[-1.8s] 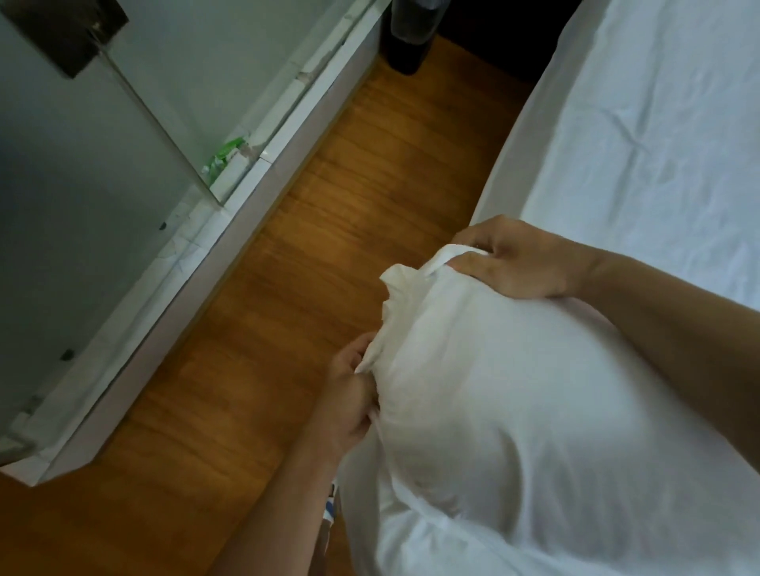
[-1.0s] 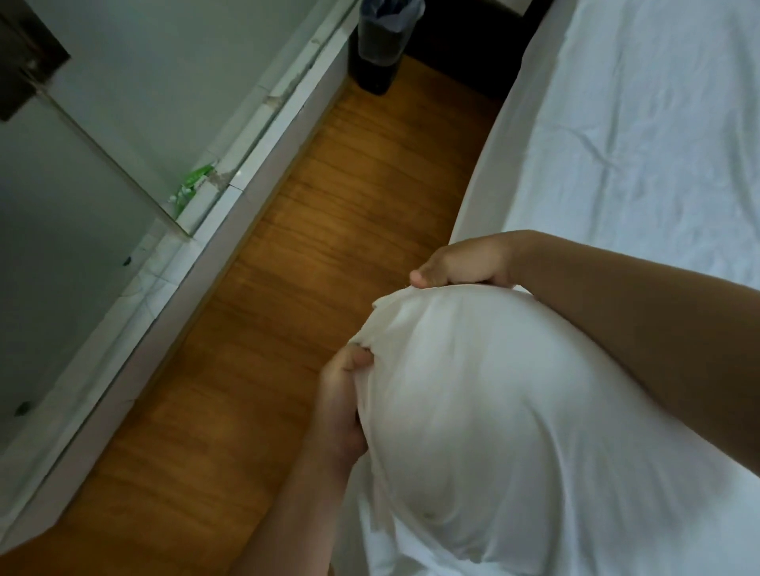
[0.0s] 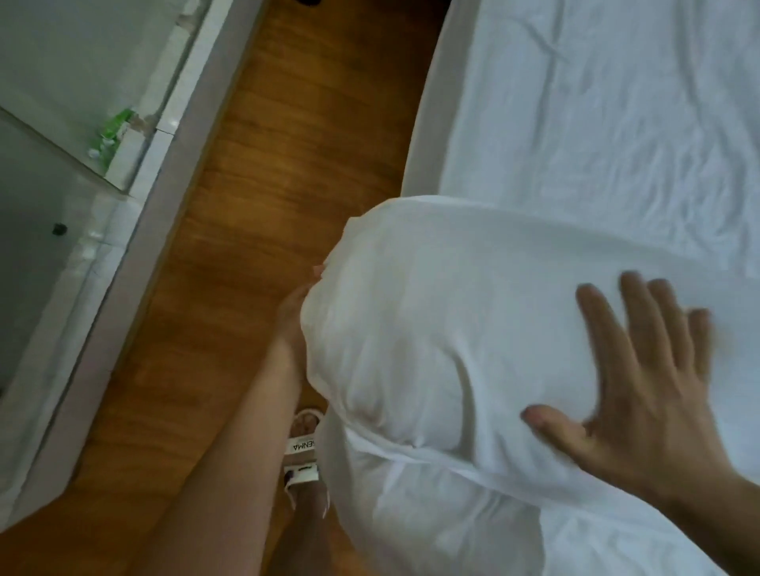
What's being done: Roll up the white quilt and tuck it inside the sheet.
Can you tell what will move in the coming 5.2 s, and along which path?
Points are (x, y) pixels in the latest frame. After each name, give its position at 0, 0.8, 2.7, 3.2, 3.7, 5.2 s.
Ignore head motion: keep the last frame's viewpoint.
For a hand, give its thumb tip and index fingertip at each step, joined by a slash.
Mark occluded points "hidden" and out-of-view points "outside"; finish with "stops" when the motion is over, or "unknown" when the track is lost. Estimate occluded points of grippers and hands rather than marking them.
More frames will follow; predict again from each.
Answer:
white quilt in its cover: (522, 356) (573, 369) (564, 308) (572, 296) (572, 271) (580, 254)
left hand: (314, 305)/(330, 315) (365, 342)/(381, 364) (324, 227)/(347, 228) unknown
right hand: (522, 395)/(583, 299) (537, 291)/(561, 228) (552, 211)/(548, 186) (523, 293)/(581, 240) (557, 139)/(583, 129) (574, 139)/(588, 127)

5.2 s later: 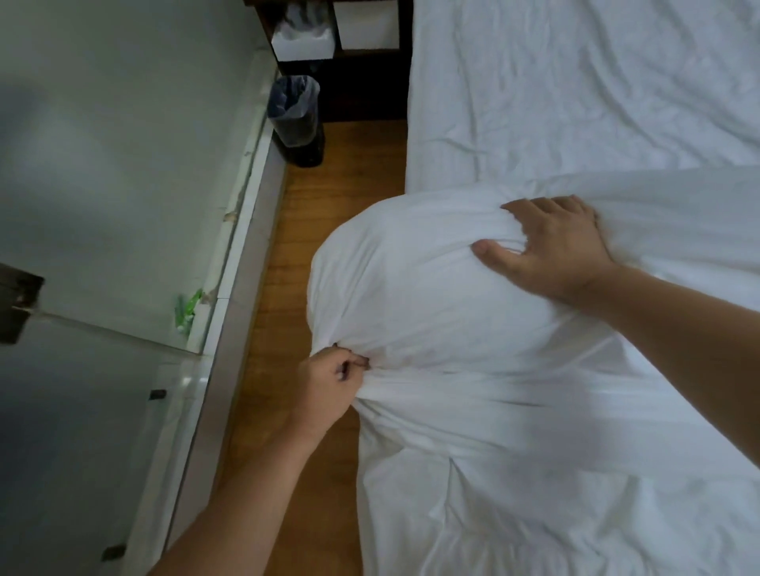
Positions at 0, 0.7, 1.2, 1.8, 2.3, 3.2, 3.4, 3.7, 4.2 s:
white quilt in its cover: (540, 327) (559, 244) (622, 234) (581, 198) (545, 182) (537, 160) (540, 121) (541, 112) (548, 119)
left hand: (351, 366)/(362, 360) (400, 273)/(419, 199) (400, 175)/(415, 175) (423, 205)/(448, 165) (419, 138)/(440, 112) (416, 93)/(452, 72) (395, 53)/(457, 100) (419, 56)/(439, 146) (426, 69)/(487, 69)
right hand: (475, 238)/(506, 211) (474, 353)/(519, 342) (473, 353)/(492, 324) (428, 247)/(415, 248) (359, 234)/(399, 234) (395, 259)/(396, 270) (368, 180)/(390, 191) (335, 134)/(380, 164) (389, 208)/(415, 222)

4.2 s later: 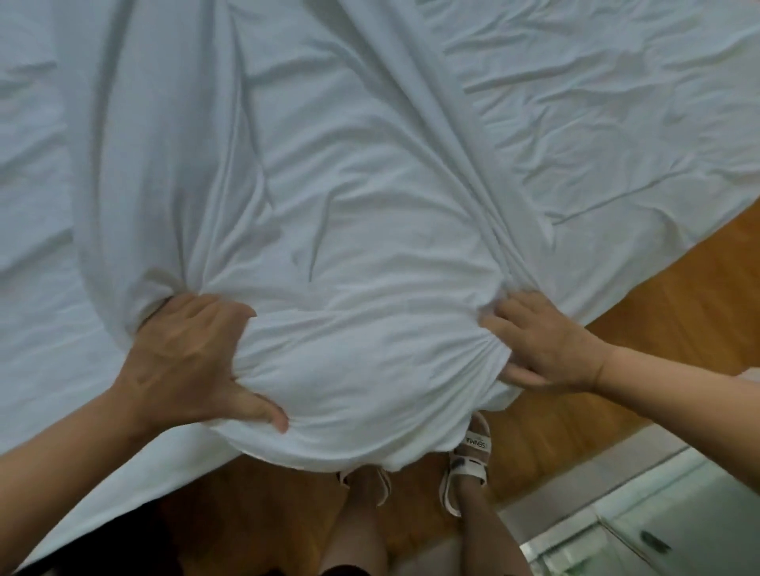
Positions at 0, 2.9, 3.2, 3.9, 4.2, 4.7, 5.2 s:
white quilt in its cover: (315, 220) hidden (285, 215) (220, 241) (212, 214) (203, 239) (217, 252)

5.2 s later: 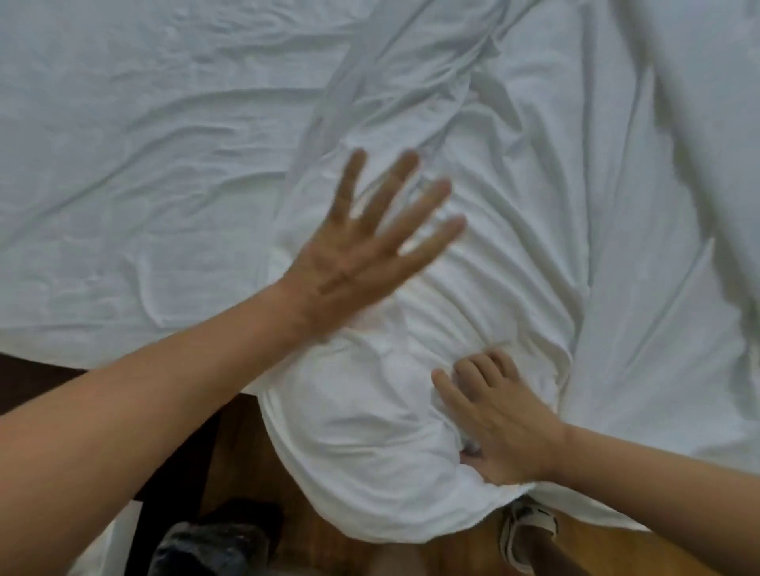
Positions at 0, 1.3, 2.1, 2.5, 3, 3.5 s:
white quilt in its cover: (511, 249) (445, 263) (419, 264) (375, 273) (296, 287) (258, 225)
left hand: (411, 243)/(449, 206) (283, 377)/(209, 320) (229, 379)/(243, 316) (277, 466)/(178, 438) (158, 431)/(158, 399) (91, 378)/(121, 392)
right hand: (452, 458)/(441, 378) (342, 465)/(326, 433) (284, 417)/(291, 376) (269, 419)/(259, 396) (164, 312)/(209, 317) (219, 279)/(218, 239)

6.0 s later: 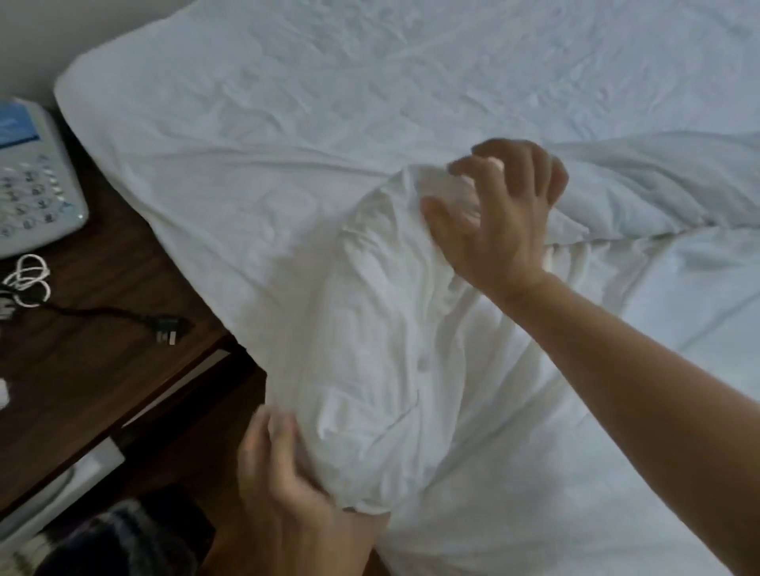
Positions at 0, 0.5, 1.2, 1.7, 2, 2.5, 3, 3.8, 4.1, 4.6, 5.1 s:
white quilt in its cover: (546, 356) (480, 333) (456, 273) (597, 257) (548, 218) (514, 185) (493, 242) (429, 228) (424, 212) (350, 204) (303, 175)
left hand: (402, 446)/(338, 409) (331, 392)/(265, 327) (206, 272)/(237, 298) (431, 206)/(410, 169) (422, 172)/(397, 156) (354, 164)/(330, 168) (309, 106)/(282, 117) (260, 143)/(236, 165) (258, 203)/(222, 147) (164, 218)/(155, 194) (148, 172)/(133, 167)
right hand: (434, 189)/(459, 175) (351, 258)/(356, 206) (295, 186)/(342, 177) (637, 103)/(668, 156) (570, 62)/(585, 72) (433, 227)/(439, 207) (511, 309)/(520, 327) (341, 344)/(362, 346) (334, 221)/(350, 176) (254, 122)/(288, 129) (222, 89)/(220, 71)

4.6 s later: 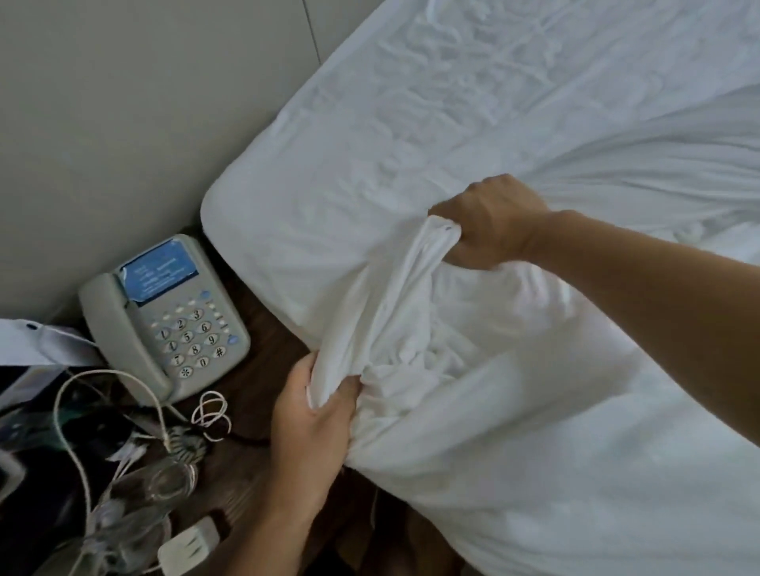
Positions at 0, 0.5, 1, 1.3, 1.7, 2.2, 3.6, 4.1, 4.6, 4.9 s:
white quilt in its cover: (570, 344) (527, 332) (545, 349) (513, 337) (494, 312) (490, 305) (494, 285) (472, 260) (492, 259) (480, 279)
left hand: (356, 375)/(342, 349) (375, 372)/(323, 329) (390, 366)/(325, 315) (370, 414)/(372, 376) (317, 330)/(265, 306) (341, 292)/(292, 273) (393, 344)/(345, 332) (351, 311)/(306, 267) (332, 259)/(311, 264) (313, 309)/(316, 320)
right hand: (429, 246)/(451, 234) (399, 223)/(385, 194) (372, 286)/(373, 286) (373, 281)/(378, 272) (314, 187)/(339, 174) (353, 288)/(368, 204) (341, 138)/(400, 171) (350, 224)/(363, 154) (387, 227)/(388, 236) (348, 221)/(347, 166)

